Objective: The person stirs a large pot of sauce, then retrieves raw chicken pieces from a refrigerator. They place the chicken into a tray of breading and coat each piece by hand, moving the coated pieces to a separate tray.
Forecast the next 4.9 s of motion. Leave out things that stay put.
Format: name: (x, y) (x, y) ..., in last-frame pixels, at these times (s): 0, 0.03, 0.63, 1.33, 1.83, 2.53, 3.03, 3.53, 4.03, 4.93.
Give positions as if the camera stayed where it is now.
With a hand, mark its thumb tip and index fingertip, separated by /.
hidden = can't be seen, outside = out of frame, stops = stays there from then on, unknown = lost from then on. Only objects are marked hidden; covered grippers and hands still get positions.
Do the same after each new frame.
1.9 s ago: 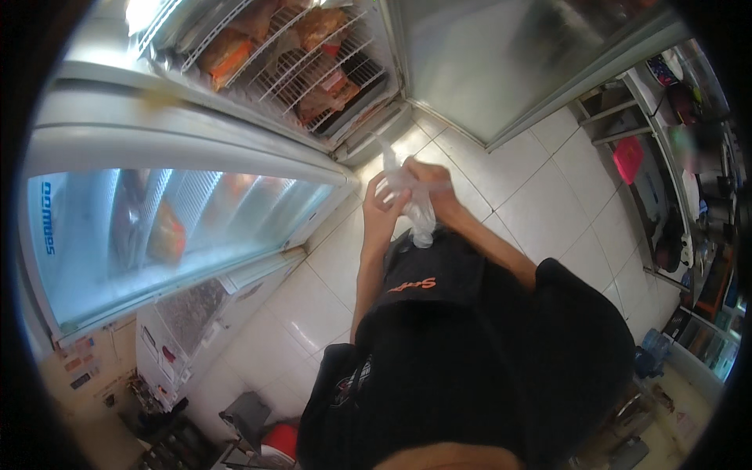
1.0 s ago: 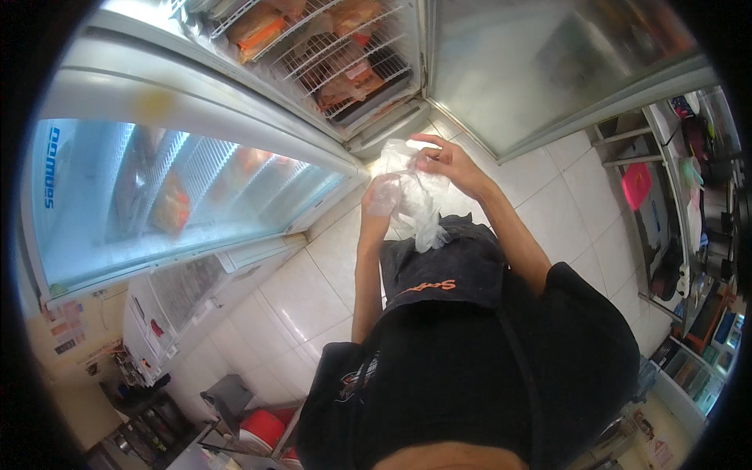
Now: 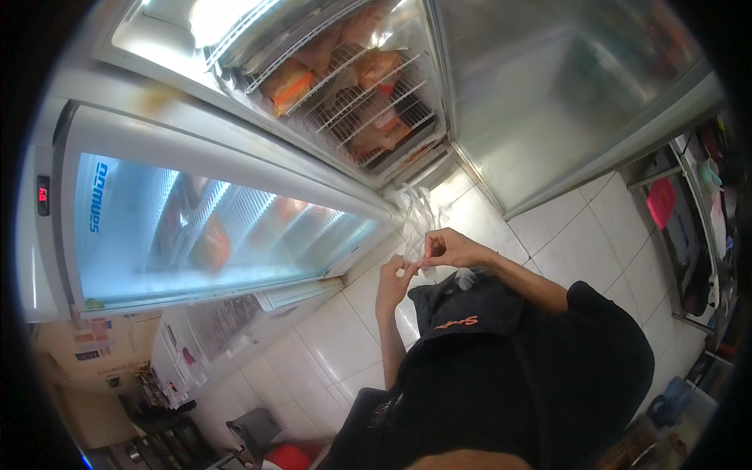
left hand: (417, 263)/(413, 271) (417, 263)/(414, 271) (420, 254)/(418, 260) (396, 249)/(393, 245) (390, 246)/(381, 245) (384, 233)/(380, 234) (351, 65)/(352, 65) (363, 24)/(361, 14) (361, 23)/(358, 14) (366, 17)/(361, 9)
right hand: (425, 262)/(430, 257) (425, 261)/(430, 256) (431, 248)/(432, 236) (405, 266)/(399, 264) (348, 247)/(357, 240) (388, 138)/(384, 139) (448, 104)/(449, 117) (393, 11)/(391, 7) (387, 20)/(389, 20) (371, 25)/(372, 25)

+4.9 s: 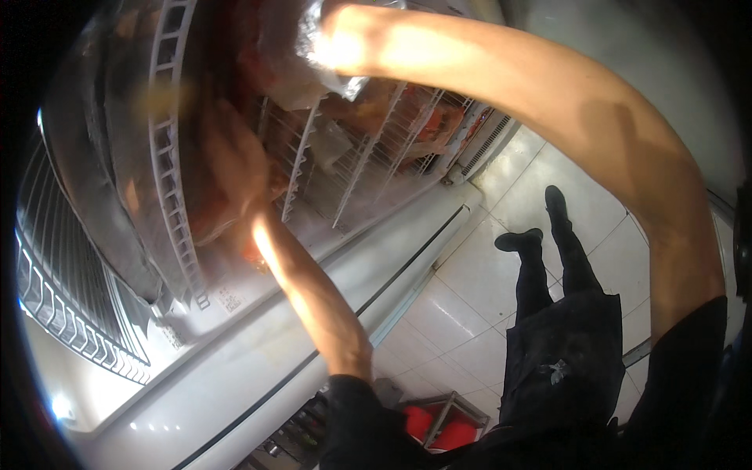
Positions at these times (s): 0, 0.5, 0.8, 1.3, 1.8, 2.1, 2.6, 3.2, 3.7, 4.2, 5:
glass refrigerator door: (646, 65) (646, 65) (646, 65) (646, 65) (646, 65) (646, 65) (646, 65) (646, 65) (646, 65) (634, 336) hidden
clear plastic bag with red print: (282, 59) (280, 33) (287, 45) (301, 74) (305, 49) (308, 59) (306, 65) (441, 307) (477, 357) (463, 460) outside
raw chicken drumstick: hidden hidden hidden hidden hidden hidden (376, 225) (552, 413) (628, 363) hidden hidden
left hand: (249, 77)/(219, 62) (236, 52)/(214, 43) (247, 82)/(221, 72) (229, 147)/(205, 136) (242, 107)/(225, 99) (260, 92)/(231, 83) (218, 176)/(225, 154) (398, 342)/(405, 313) (425, 398)/(441, 375) outside outside
right hand: (283, 82)/(288, 73) (285, 76)/(288, 66) (284, 80)/(286, 70) (282, 97)/(286, 84) (267, 111)/(268, 96) (265, 112)/(254, 92) (407, 237)/(434, 173) (563, 394)/(562, 402) (633, 352)/(622, 347) (537, 405)/(542, 393) (494, 458)/(495, 455)

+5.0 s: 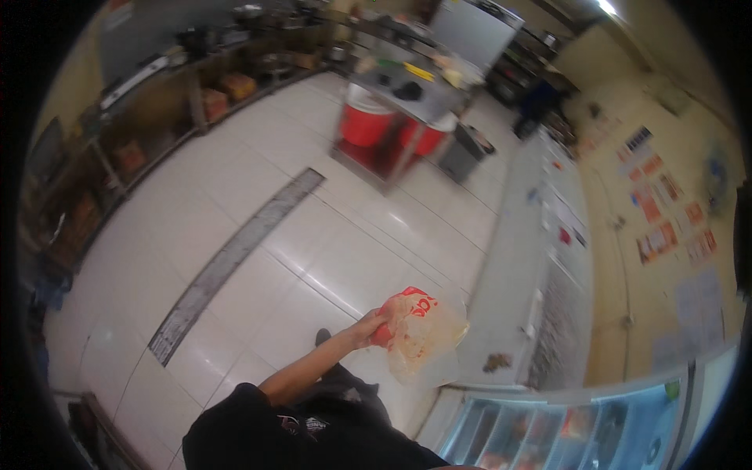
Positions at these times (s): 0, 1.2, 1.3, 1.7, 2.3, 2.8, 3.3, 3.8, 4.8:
clear plastic bag with red print: (421, 331) (219, 90) (223, 78) (267, 47) (286, 31) (352, 21) (376, 30) (422, 49) (435, 54)
raw chicken drumstick: hidden (289, 151) (296, 152) (333, 125) (314, 68) (353, 69) (384, 54) (401, 60) (420, 56)
left hand: (390, 308)/(399, 309) (211, 61)/(216, 63) (222, 48)/(227, 50) (271, 27)/(274, 31) (287, 12)/(289, 16) (351, 5)/(355, 10) (379, 12)/(381, 17) (422, 26)/(422, 29) (419, 8)/(418, 8)
right hand: (426, 400)/(427, 403) (272, 93)/(273, 97) (289, 90)/(291, 93) (332, 64)/(328, 69) (322, 24)/(321, 27) (363, 31)/(363, 32) (395, 20)/(394, 22) (411, 30)/(409, 32) (436, 29)/(434, 30)

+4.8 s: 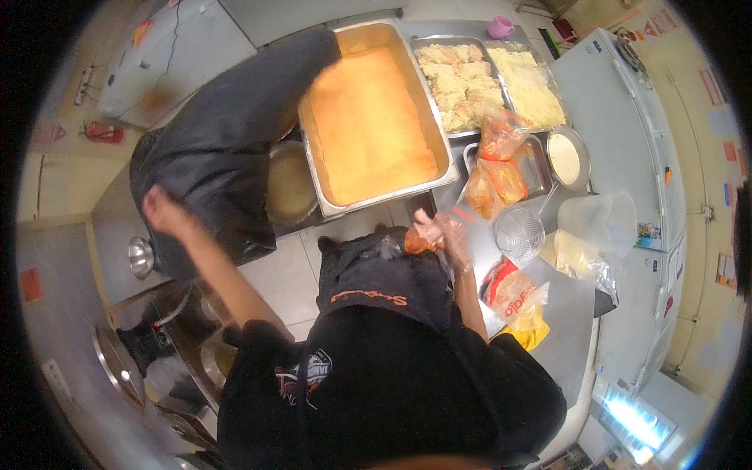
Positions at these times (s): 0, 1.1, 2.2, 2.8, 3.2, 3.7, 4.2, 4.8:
clear plastic bag with red print: (512, 294) (512, 294) (512, 294) (521, 284) (486, 240) (395, 195) (265, 188) (469, 279)
black plastic sheet: (223, 153) (200, 191) stops
raw chicken drumstick: (419, 237) (527, 374) (393, 120) stops
small raw chicken drumstick: hidden hidden hidden hidden hidden hidden (399, 79) (377, 77)
left hand: (159, 187)/(156, 189) (306, 308)/(308, 312) (317, 276)/(319, 281) (361, 224)/(363, 222) (442, 226)/(452, 216) (342, 203)/(346, 197) (248, 235)/(249, 223) (415, 264)/(421, 256)
right hand: (440, 215)/(434, 222) (428, 232)/(421, 207) (577, 322)/(566, 321) (511, 285)/(510, 283) (486, 270)/(492, 261) (400, 219)/(398, 209) (399, 111)/(408, 103) (448, 330)/(464, 304)

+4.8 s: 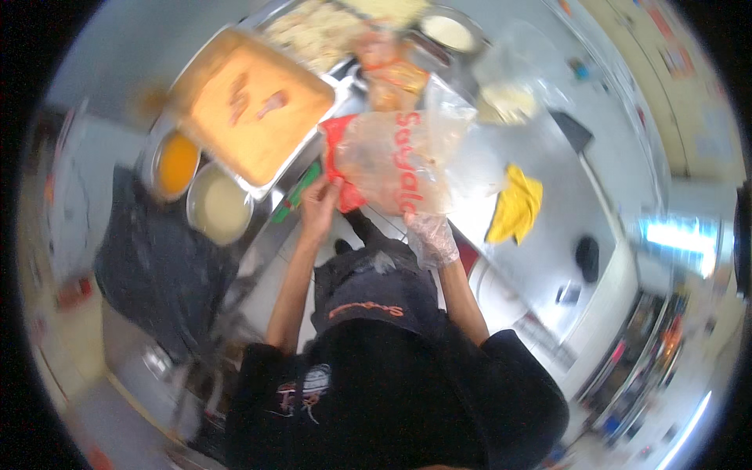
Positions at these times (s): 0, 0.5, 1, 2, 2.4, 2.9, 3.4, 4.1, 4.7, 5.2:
clear plastic bag with red print: (394, 159) (586, 343) (607, 392) (643, 199) (592, 77) (566, 57) hidden hidden hidden hidden
left hand: (338, 183)/(341, 175) (518, 305)/(510, 300) (586, 334)/(576, 334) (561, 169)/(558, 168) (533, 135)/(530, 130) (531, 135)/(527, 133) (555, 294)/(553, 280) (341, 348)/(335, 342) (272, 355)/(262, 352) (285, 272)/(278, 264)
right hand: (404, 217)/(408, 187) (567, 350)/(568, 343) (591, 397)/(591, 394) (627, 214)/(623, 210) (584, 89)/(582, 92) (587, 166)/(582, 165) (582, 266)/(595, 262) (467, 317)/(461, 314) (284, 356)/(280, 343) (263, 244)/(270, 244)

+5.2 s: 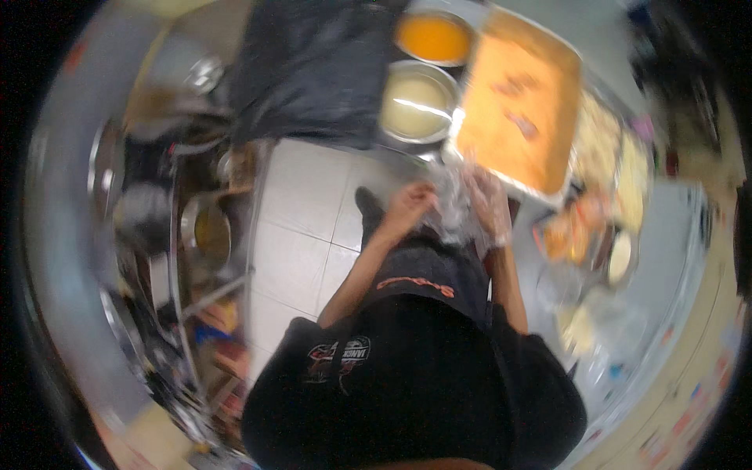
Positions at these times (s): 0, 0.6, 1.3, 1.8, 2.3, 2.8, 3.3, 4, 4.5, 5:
raw chicken drumstick: (523, 126) (523, 126) (523, 126) (523, 126) (523, 126) (523, 126) (523, 126) (523, 126) (534, 114) hidden
left hand: (434, 203)/(434, 189) (468, 243)/(479, 241) (516, 201)/(525, 170) (487, 142)/(485, 144) (478, 158)/(469, 158) (454, 128)/(455, 112) (392, 48)/(402, 34) (500, 91)/(502, 86) (524, 85)/(518, 84) (528, 55)/(527, 50)
right hand: (467, 178)/(465, 182) (580, 181)/(567, 178) (577, 155)/(564, 155) (588, 171)/(574, 175) (527, 173)/(529, 177) (455, 163)/(458, 160) (380, 108)/(381, 100) (543, 127)/(553, 112) (548, 103)/(550, 100) (557, 61)/(570, 62)

